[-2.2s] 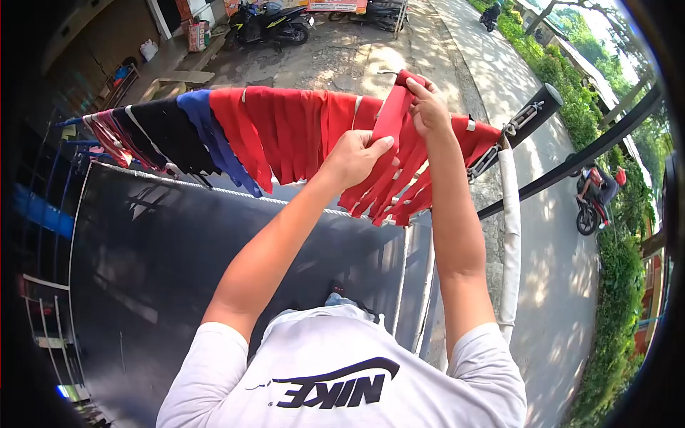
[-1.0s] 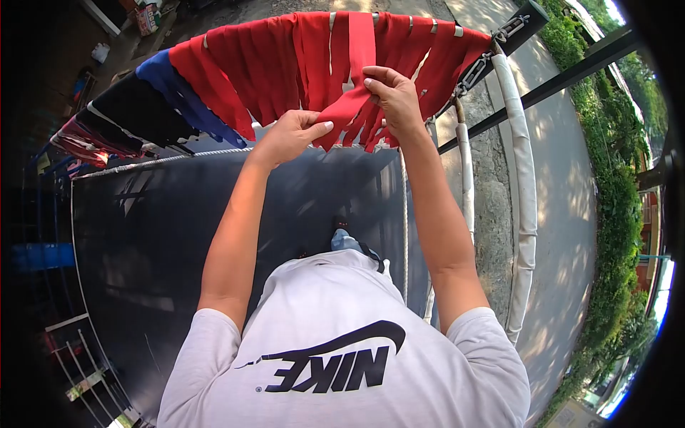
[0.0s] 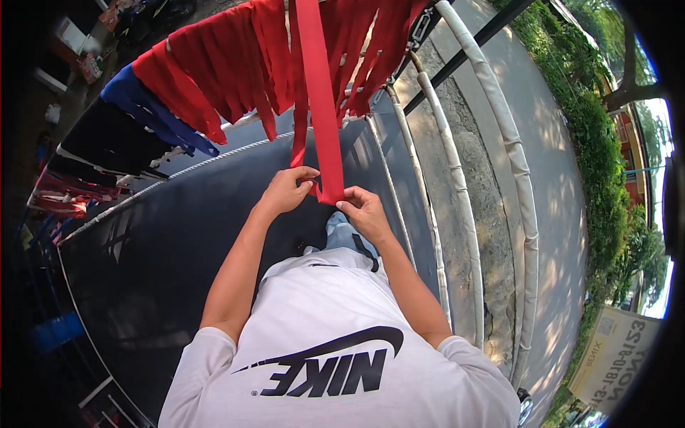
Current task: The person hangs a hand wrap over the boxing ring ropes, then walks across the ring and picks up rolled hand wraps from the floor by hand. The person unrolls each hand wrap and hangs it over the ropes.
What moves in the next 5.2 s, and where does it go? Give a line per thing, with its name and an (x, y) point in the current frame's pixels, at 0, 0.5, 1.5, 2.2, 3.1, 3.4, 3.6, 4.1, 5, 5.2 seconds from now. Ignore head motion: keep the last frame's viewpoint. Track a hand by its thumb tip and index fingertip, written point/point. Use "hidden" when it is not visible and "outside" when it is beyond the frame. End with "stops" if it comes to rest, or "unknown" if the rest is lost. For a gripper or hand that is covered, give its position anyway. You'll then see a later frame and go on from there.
red hand wrap: (326, 144) (270, 139) (293, 163) (315, 138) (287, 63) (287, 63) (287, 63) hidden hidden hidden
left hand: (308, 182)/(315, 173) (319, 183)/(322, 184) (354, 225)/(351, 221) (331, 223)/(319, 214) (432, 276)/(448, 214) outside outside unknown
right hand: (337, 204)/(336, 198) (330, 213)/(333, 208) (364, 236)/(355, 228) (370, 206)/(370, 197) (377, 206)/(378, 202) (345, 224)/(346, 218) (324, 258)/(325, 250) (264, 282)/(264, 279) (147, 326)/(150, 325) (151, 352)/(153, 350)

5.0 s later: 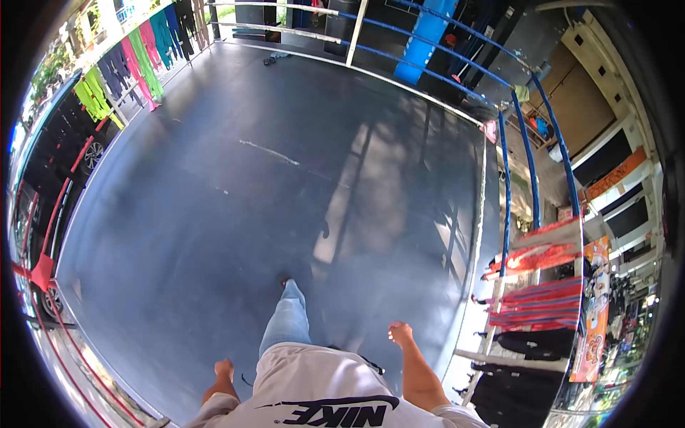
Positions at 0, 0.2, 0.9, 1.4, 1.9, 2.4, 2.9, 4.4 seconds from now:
left hand: (228, 360)/(229, 364) (232, 316)/(233, 322) (244, 192)/(240, 197) (248, 143)/(249, 141) (257, 63)/(256, 68) (257, 69)/(257, 71) (258, 51)/(258, 52) (276, 41)/(271, 46)
right hand: (390, 329)/(388, 329) (366, 306)/(365, 307) (369, 198)/(367, 200) (336, 91)/(336, 94) (345, 89)/(347, 92) (318, 37)/(320, 40) (295, 25)/(296, 26) (263, 60)/(263, 60)

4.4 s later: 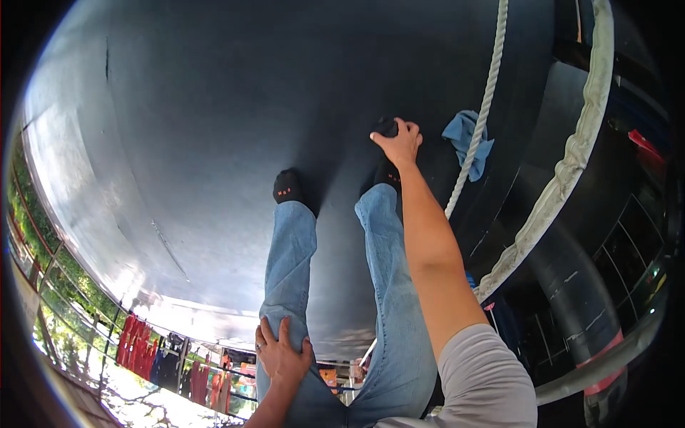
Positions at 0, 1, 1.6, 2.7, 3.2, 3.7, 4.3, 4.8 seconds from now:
black hand wrap: (385, 127) (381, 123) (321, 274) outside (107, 412) hidden hidden hidden
left hand: (305, 343)/(284, 320) (295, 350)/(271, 332) (275, 354)/(268, 336) outside (113, 427)/(108, 424) unknown
right hand: (374, 138)/(397, 121) (363, 138)/(383, 113) (293, 322)/(299, 280) outside unknown

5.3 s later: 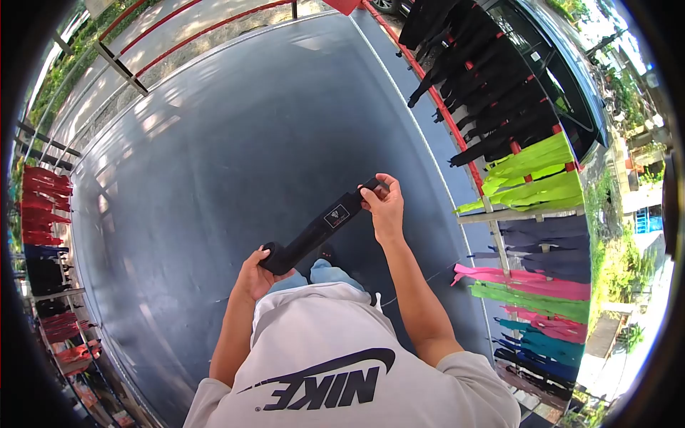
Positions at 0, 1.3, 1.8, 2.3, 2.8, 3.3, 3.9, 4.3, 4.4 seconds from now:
black hand wrap: (308, 238) (264, 107) (263, 114) (243, 121) (222, 121) (215, 121) (188, 107) (173, 89) (165, 85)
left hand: (266, 250)/(277, 247) (224, 88)/(246, 75) (229, 104)/(245, 91) (209, 128)/(225, 115) (195, 148)/(208, 141) (190, 146)/(203, 139) (174, 107)/(190, 102) (157, 87)/(170, 80) (150, 87)/(163, 80)
right hand: (365, 190)/(376, 177) (276, 78)/(276, 74) (270, 72)/(270, 68) (264, 63)/(265, 60) (255, 59)/(255, 57) (245, 58)/(246, 57) (241, 73)/(245, 75) (183, 74)/(181, 92) (172, 68)/(168, 83)

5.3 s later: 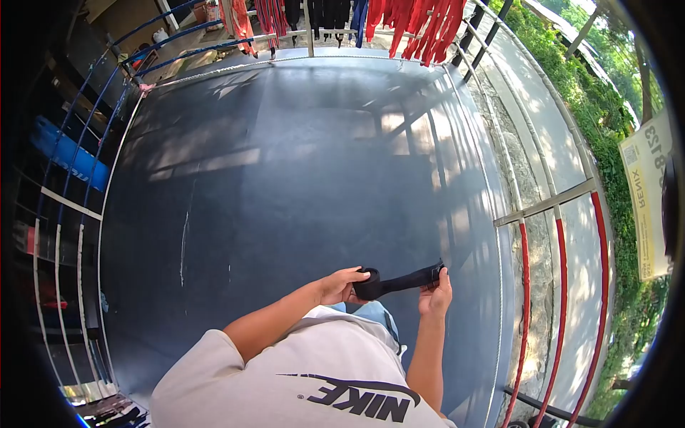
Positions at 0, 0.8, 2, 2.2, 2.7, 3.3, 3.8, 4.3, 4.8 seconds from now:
black hand wrap: (385, 285) (343, 79) (324, 1) outside outside outside outside outside outside
left hand: (369, 273)/(374, 278) (298, 95)/(303, 99) (290, 14)/(293, 18) (285, 11)/(289, 15) outside/(274, 0) outside outside outside outside
right hand: (446, 268)/(439, 270) (395, 51)/(391, 53) outside outside outside outside outside outside outside

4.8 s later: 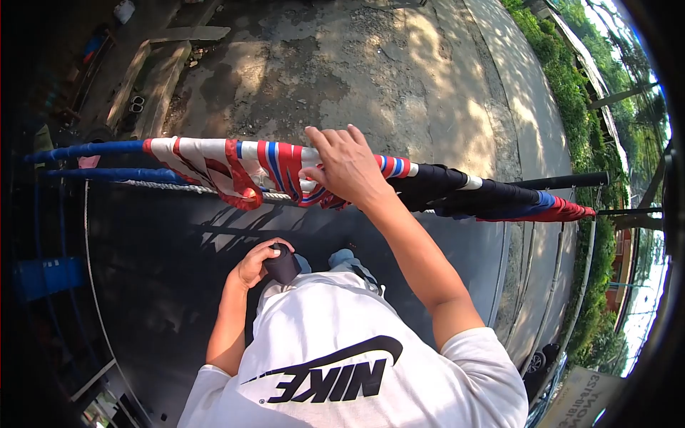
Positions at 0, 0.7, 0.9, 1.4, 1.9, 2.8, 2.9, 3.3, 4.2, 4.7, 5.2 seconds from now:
black hand wrap: (281, 264) (304, 268) (317, 258) (372, 268) (412, 296) (452, 182) (453, 173) (491, 177) (393, 166) (391, 182) (373, 223)
left hand: (276, 252)/(290, 251) (295, 255)/(311, 253) (303, 245)/(320, 243) (364, 258)/(373, 259) (414, 271)/(415, 273) (457, 120)/(469, 82) (466, 114)/(482, 73) (508, 60)/(528, 27) (381, 132)/(377, 125) (362, 165)/(357, 164) (358, 189)/(356, 184)
right hand: (308, 171)/(318, 133) (312, 162)/(317, 148) (348, 179)/(355, 163) (367, 283)/(375, 259) (414, 302)/(395, 301) (454, 228)/(436, 213) (446, 222)/(431, 213) (505, 197)/(481, 167) (408, 212)/(403, 205) (414, 198)/(413, 202) (410, 209)/(412, 213)

